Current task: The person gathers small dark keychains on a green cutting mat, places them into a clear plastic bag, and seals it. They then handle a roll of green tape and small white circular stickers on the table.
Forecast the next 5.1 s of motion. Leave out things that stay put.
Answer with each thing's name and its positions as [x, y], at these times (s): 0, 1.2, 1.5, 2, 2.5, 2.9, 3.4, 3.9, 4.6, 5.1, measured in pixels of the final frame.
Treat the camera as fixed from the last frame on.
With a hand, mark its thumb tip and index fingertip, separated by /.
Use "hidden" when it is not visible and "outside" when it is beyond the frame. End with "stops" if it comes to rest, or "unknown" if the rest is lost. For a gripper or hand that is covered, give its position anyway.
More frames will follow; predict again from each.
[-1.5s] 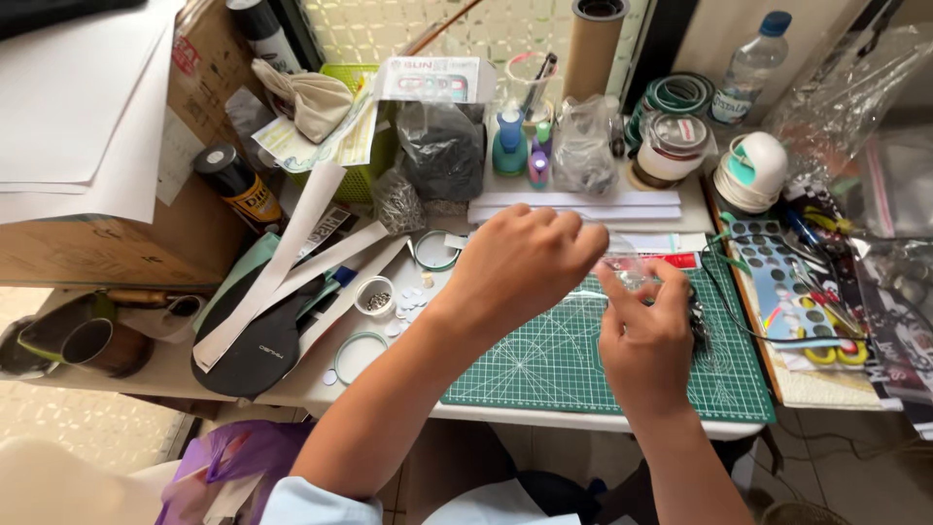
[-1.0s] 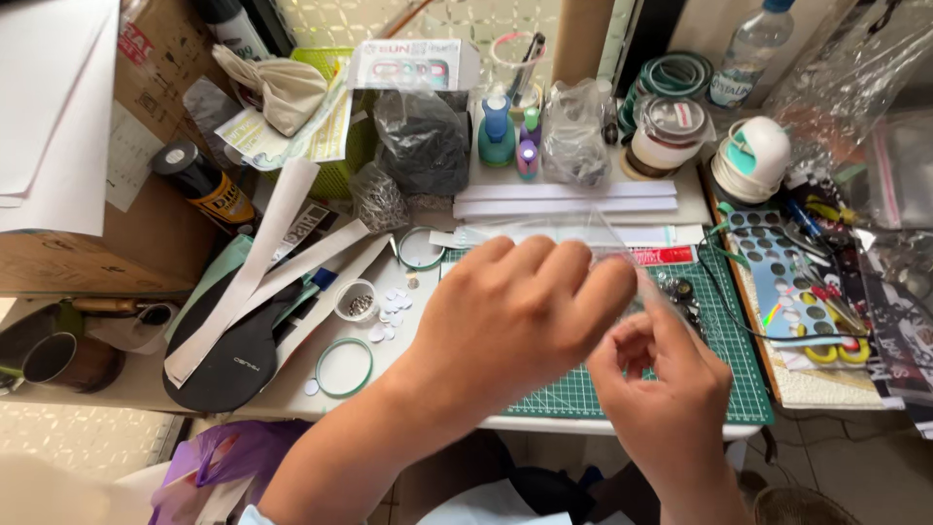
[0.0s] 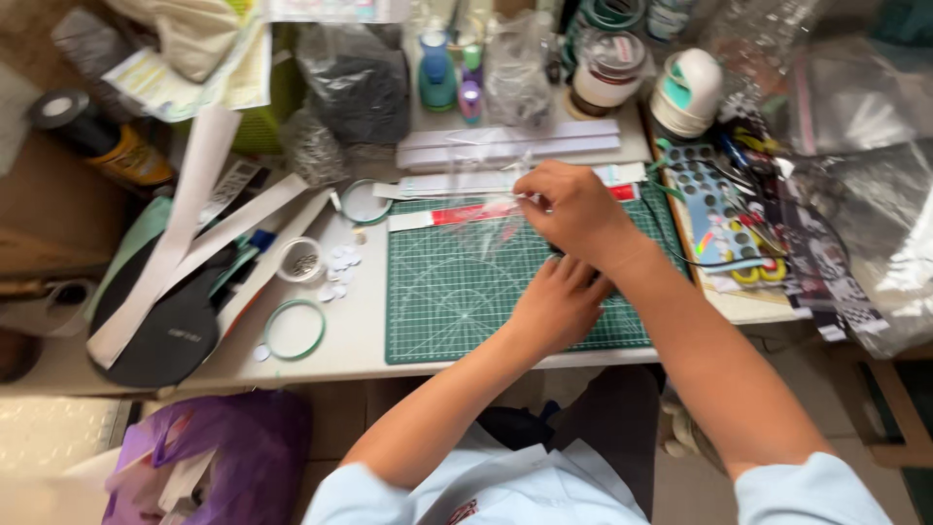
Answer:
clear plastic bag: [484, 197] [478, 176] [471, 175] [476, 169] [492, 175] [481, 187] [485, 189] [486, 194] [491, 183] [490, 201]
bunch of black keychains: hidden [517, 258] [495, 253] [481, 219] [494, 176] [480, 206] [482, 209] [483, 211] hidden hidden
bunch of black keychains: hidden [550, 238] [550, 238] [550, 238] [550, 238] [548, 242] [546, 245] [524, 262] [491, 182] hidden
left hand: [592, 304]/[611, 275] [517, 261]/[507, 242] [478, 251]/[479, 236] [473, 205]/[460, 199] [497, 186]/[503, 163] [578, 281]/[567, 215] [560, 257]/[554, 236] [540, 261]/[537, 245] [504, 222]/[510, 203] [531, 280]/[534, 259]
right hand: [521, 203]/[520, 193] [516, 173]/[516, 167] [511, 182]/[505, 169] [510, 208]/[500, 194] [511, 165]/[511, 154] [512, 181]/[510, 166] [516, 186]/[513, 169] [517, 191]/[515, 175] [510, 172]/[510, 159] [524, 184]/[522, 167]

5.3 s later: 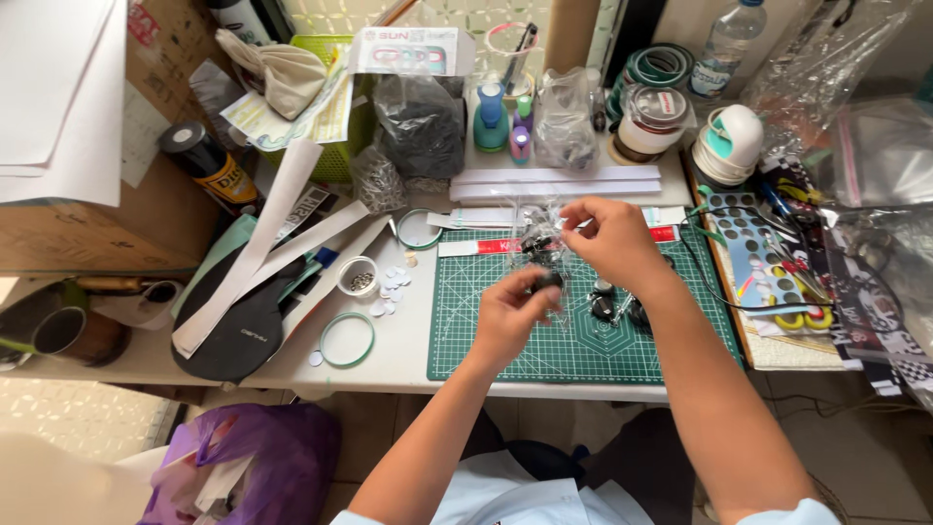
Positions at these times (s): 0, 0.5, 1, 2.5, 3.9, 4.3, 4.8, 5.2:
clear plastic bag: [536, 233] [535, 239] [543, 240] [532, 262] [522, 256] [538, 263] [528, 263] [527, 262]
bunch of black keychains: [548, 283] [538, 237] hidden hidden hidden hidden hidden hidden
bunch of black keychains: [604, 306] [604, 306] [604, 306] [604, 306] [564, 326] [514, 226] hidden hidden
left hand: [552, 293]/[551, 275] [543, 262]/[547, 252] [544, 247]/[532, 207] [532, 278]/[521, 259] [559, 301]/[563, 278] [532, 246]/[528, 219] [644, 345]/[658, 296] [631, 301]/[639, 289]
right hand: [567, 234]/[564, 215] [566, 269]/[552, 239] [572, 267]/[556, 231] [566, 245]/[557, 216] [564, 234]/[556, 211] [558, 218]/[554, 199] [568, 230]/[554, 207] [587, 230]/[575, 206]

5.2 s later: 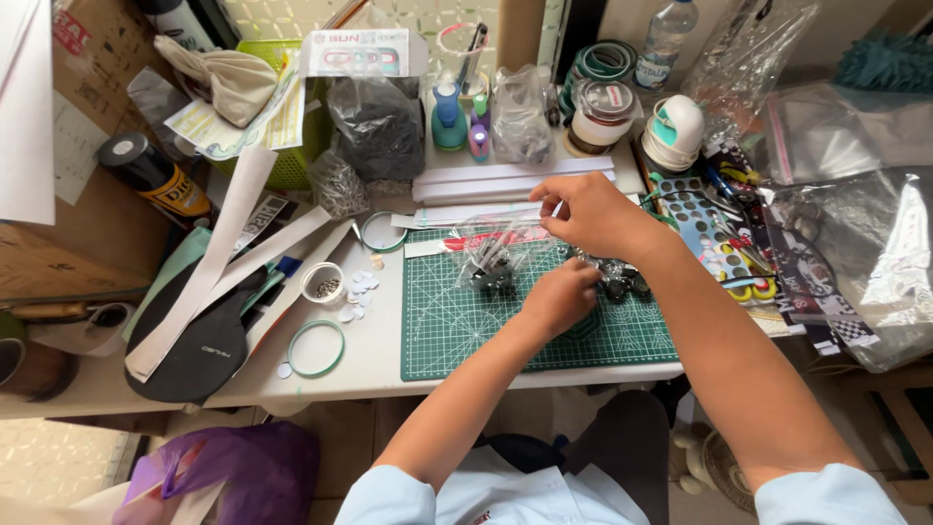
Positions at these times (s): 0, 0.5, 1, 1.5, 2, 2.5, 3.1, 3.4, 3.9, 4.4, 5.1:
bunch of black keychains: [588, 265] [524, 278] [487, 229] hidden hidden hidden hidden hidden hidden hidden hidden
bunch of black keychains: hidden [571, 265] [571, 265] [580, 271] [569, 266] [487, 278] [469, 224] hidden hidden hidden hidden
bunch of black keychains: hidden hidden hidden hidden hidden hidden hidden hidden [598, 278] [586, 274] [573, 300]
left hand: [594, 288]/[600, 276] [518, 273]/[523, 260] [494, 238]/[478, 221] [580, 294]/[577, 258] [562, 269]/[571, 247] [497, 286]/[481, 268] [478, 226]/[464, 211] [489, 250]/[499, 212] [578, 333]/[587, 313] [590, 294]/[592, 248] [574, 296]/[583, 278]
right hand: [546, 221]/[533, 199] [527, 212]/[519, 193] [523, 222]/[507, 200] [523, 216]/[518, 199] [519, 217]/[513, 201] [517, 220]/[510, 204] [518, 227]/[502, 199] [516, 216]/[507, 196] [521, 231]/[522, 208] [604, 250]/[606, 231] [621, 232]/[625, 222]

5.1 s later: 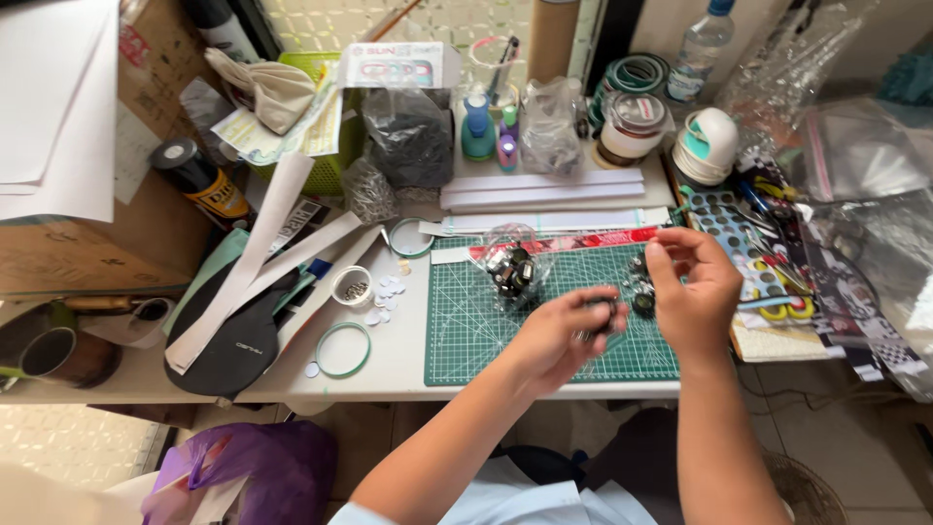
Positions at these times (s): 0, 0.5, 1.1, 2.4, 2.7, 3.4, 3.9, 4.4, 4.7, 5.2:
bunch of black keychains: [601, 312] [526, 262] hidden hidden hidden hidden hidden hidden hidden hidden
bunch of black keychains: [643, 303] [643, 303] [643, 303] [492, 252] [512, 242] hidden hidden hidden hidden hidden
bunch of black keychains: hidden [669, 285] [669, 285] [669, 285] [669, 285] [643, 269] [634, 271] [469, 262] [511, 245] [512, 254]
left hand: [602, 308]/[611, 290] [514, 251]/[529, 241] [604, 301]/[613, 294] [521, 272]/[518, 254] [514, 261]/[516, 225] [544, 327]/[549, 296] [482, 293]/[468, 274] [467, 247]/[462, 249] [485, 247]/[474, 249] [477, 246]/[483, 233]
right hand: [651, 245]/[656, 235] [540, 255]/[544, 255] [658, 262]/[662, 258] [570, 270]/[575, 264] [531, 252]/[532, 248] [645, 290]/[651, 270] [630, 282]/[631, 268] [481, 267]/[473, 247] [527, 250]/[527, 231] [517, 264]/[512, 245]

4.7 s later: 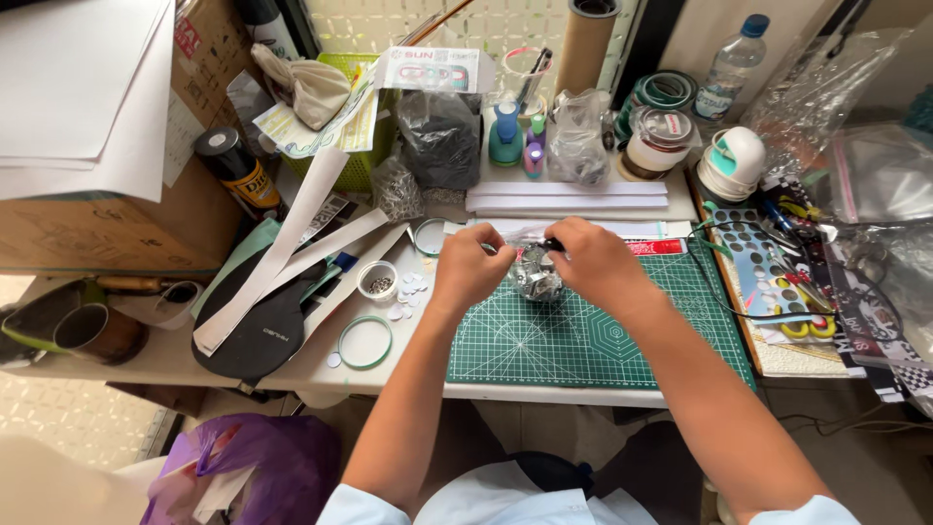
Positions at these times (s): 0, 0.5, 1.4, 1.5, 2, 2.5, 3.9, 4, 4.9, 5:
clear plastic bag: [536, 268] [536, 274] [537, 261] [540, 263] [543, 255] [537, 260] [559, 263] [559, 266] [558, 277] [559, 278]
left hand: [510, 250]/[499, 252] [503, 249]/[510, 237] [518, 290]/[521, 281] [518, 282]/[523, 277] [537, 243]/[536, 234] [510, 268]/[513, 254] [536, 250]/[525, 238] [577, 285]/[540, 252] [533, 250]/[538, 245] [530, 244]/[532, 243]
right hand: [552, 256]/[553, 237] [541, 269]/[537, 250] [555, 240]/[560, 222] [561, 237]/[566, 221] [590, 222]/[582, 217] [556, 297]/[578, 241] [584, 230]/[581, 232] [573, 241]/[574, 243] [596, 251]/[588, 254] [597, 241]/[588, 242]

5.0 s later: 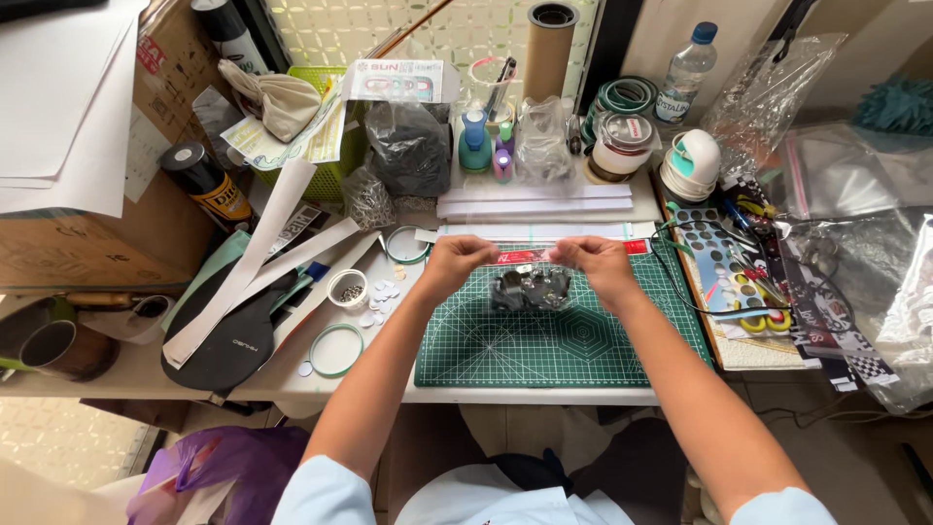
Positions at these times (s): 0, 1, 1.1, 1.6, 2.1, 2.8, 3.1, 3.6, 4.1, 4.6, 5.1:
clear plastic bag: [531, 281] [534, 289] [534, 284] [536, 296] [534, 303] [533, 297] [553, 298] [558, 296] [556, 294] [554, 299] [530, 298]
left hand: [500, 249]/[502, 248] [493, 283]/[499, 294] [493, 285]/[499, 294] [492, 295]/[499, 300] [489, 291]/[494, 307] [489, 290]/[481, 300] [537, 314]/[541, 284] [544, 329]/[546, 289] [534, 318]/[541, 283] [541, 332]/[547, 280] [501, 271]/[483, 294]
right hand: [565, 243]/[557, 245] [575, 299]/[574, 299] [578, 301]/[572, 297] [582, 296]/[576, 307] [580, 286]/[574, 306] [572, 283]/[574, 305] [572, 284]/[576, 304] [585, 282]/[580, 295] [623, 289]/[623, 289] [587, 294]/[565, 279] [562, 276]/[572, 292]

